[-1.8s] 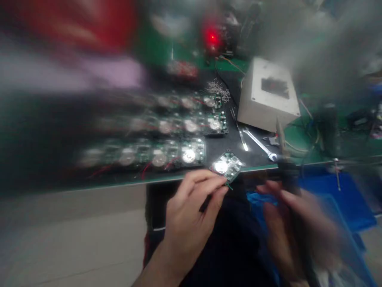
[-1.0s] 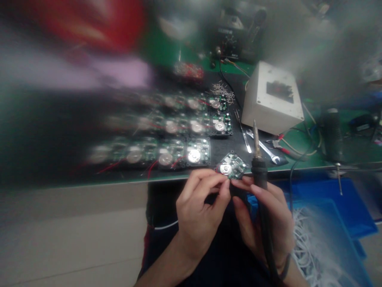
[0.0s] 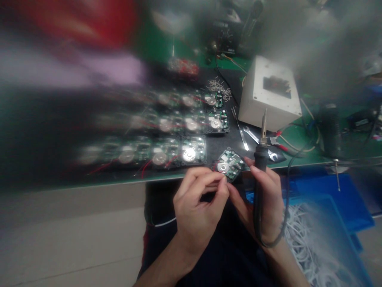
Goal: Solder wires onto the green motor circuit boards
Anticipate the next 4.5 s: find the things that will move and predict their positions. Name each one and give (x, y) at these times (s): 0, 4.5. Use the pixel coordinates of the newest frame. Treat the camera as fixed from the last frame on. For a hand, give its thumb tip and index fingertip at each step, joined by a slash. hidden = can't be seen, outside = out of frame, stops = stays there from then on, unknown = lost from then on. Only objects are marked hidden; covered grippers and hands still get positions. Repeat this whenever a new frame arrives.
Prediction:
soldering iron: (261, 161) (291, 175)
right hand: (233, 186)/(252, 169) (273, 203)/(273, 189)

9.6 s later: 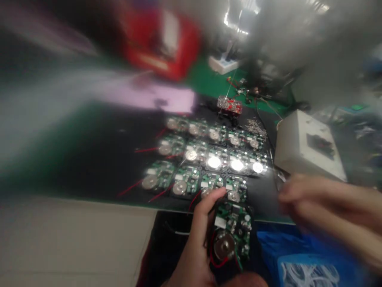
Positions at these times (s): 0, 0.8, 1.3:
green motor circuit board: hidden (252, 272) (256, 282)
right hand: (295, 206)/(284, 199) outside/(283, 282) outside

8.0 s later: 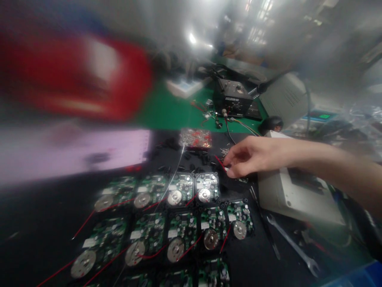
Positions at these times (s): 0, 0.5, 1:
green motor circuit board: (232, 169) (231, 186) (233, 203)
right hand: (228, 177)/(228, 173) (235, 190)/(231, 167) outside/(313, 286)

